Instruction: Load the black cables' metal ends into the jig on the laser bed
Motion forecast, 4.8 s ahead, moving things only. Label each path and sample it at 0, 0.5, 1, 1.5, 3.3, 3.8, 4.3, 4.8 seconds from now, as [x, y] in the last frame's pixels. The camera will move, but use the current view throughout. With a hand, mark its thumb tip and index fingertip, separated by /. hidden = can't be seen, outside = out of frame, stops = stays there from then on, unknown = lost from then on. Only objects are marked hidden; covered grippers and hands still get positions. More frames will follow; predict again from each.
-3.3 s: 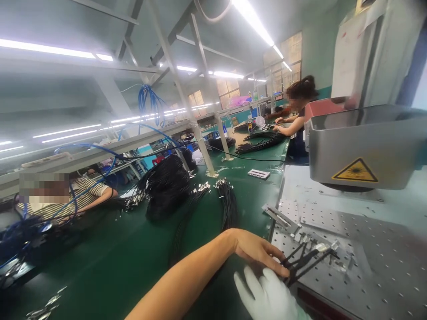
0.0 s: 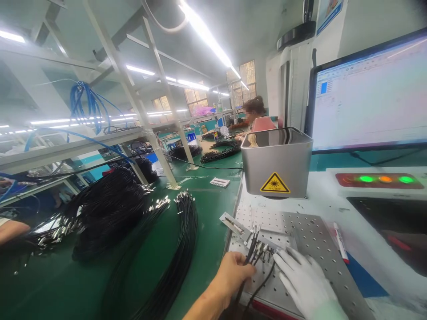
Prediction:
bunch of black cables with metal ends: [254, 253] [261, 254] [262, 256] [259, 257] [260, 259] [261, 261] [261, 264] [257, 263]
left hand: [256, 270]/[249, 270] [267, 268]/[257, 276] [268, 269]/[261, 278] [260, 264]/[256, 270] [262, 270]/[258, 272] [263, 271]/[259, 273] [264, 271]/[260, 273] [248, 256]/[247, 261]
right hand: [286, 269]/[272, 256] [286, 268]/[273, 255] [287, 272]/[270, 254] [296, 271]/[270, 256] [293, 271]/[269, 256] [287, 267]/[264, 252] stops

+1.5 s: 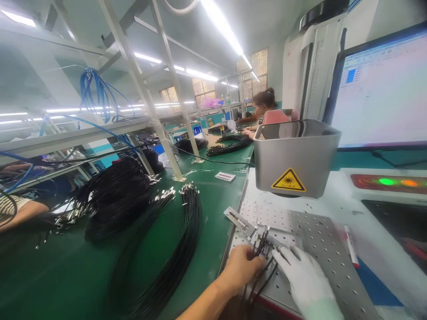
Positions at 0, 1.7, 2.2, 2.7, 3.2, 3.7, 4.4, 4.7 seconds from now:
bunch of black cables with metal ends: [262, 252] [263, 254] [264, 256] [264, 259] [260, 258] [261, 258] [260, 260] [258, 261]
left hand: [263, 259]/[258, 265] [264, 265]/[261, 267] [265, 266]/[262, 268] [267, 266]/[263, 268] [251, 250]/[249, 255] [250, 264]/[240, 264] [251, 257]/[247, 266] [241, 245]/[244, 247]
right hand: [299, 269]/[273, 252] [296, 269]/[272, 252] [290, 264]/[267, 248] [289, 261]/[268, 248] [290, 263]/[267, 248] [291, 264]/[267, 248] [287, 256]/[264, 245] [289, 260]/[264, 245]

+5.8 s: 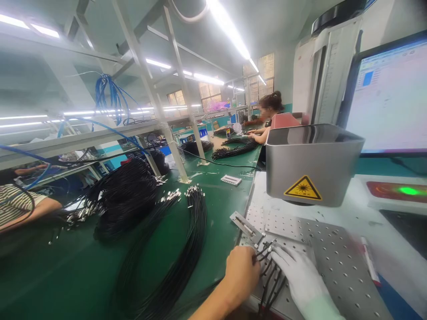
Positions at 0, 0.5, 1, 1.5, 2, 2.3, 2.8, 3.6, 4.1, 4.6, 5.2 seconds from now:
bunch of black cables with metal ends: [268, 271] [268, 274] [266, 271] [268, 274] [268, 275] [270, 275] [273, 267] [270, 262] [269, 260] [269, 263] [269, 264]
left hand: [253, 267]/[255, 271] [257, 268]/[254, 272] [249, 259]/[254, 266] [249, 264]/[254, 265] [251, 263]/[255, 269] [257, 263]/[260, 266] [266, 276]/[267, 278] [261, 270]/[270, 268] [269, 270]/[274, 267] [254, 263]/[262, 261] [260, 268]/[268, 261]
right hand: [295, 269]/[271, 253] [286, 262]/[267, 251] [288, 264]/[266, 251] [286, 262]/[265, 249] [279, 255]/[263, 249] [285, 241]/[267, 232] [270, 234]/[274, 237] [268, 234]/[271, 237] [269, 237]/[271, 239] [267, 234]/[271, 236] [270, 237]/[271, 239]

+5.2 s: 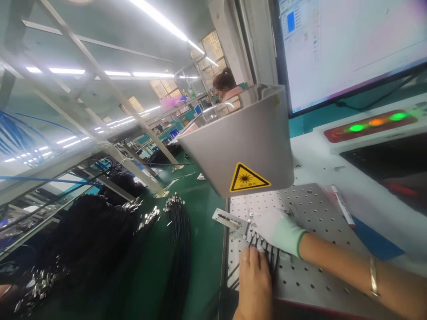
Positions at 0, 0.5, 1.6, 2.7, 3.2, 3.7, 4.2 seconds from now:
bunch of black cables with metal ends: [263, 253] [262, 254] [268, 254] [265, 261] [272, 262] [272, 256] [273, 261]
left hand: [255, 263]/[260, 251] [249, 262]/[256, 253] [253, 251]/[257, 246] [248, 254]/[254, 244] [268, 261]/[270, 246] [262, 257]/[271, 246] [260, 257]/[272, 248]
right hand: [257, 225]/[259, 224] [254, 224]/[258, 225] [256, 224]/[257, 223] [251, 225]/[258, 226] [251, 225]/[257, 224] [258, 225]/[257, 215] [258, 224]/[261, 226]

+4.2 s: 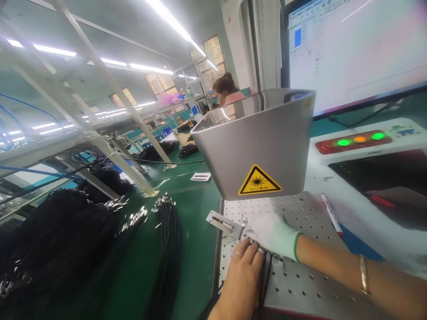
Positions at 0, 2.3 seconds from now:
bunch of black cables with metal ends: [266, 268] [270, 254]
slotted metal jig: [254, 240] [265, 233]
left hand: [253, 263]/[265, 254] [263, 286]/[267, 271]
right hand: [251, 230]/[254, 231] [295, 241]/[277, 233]

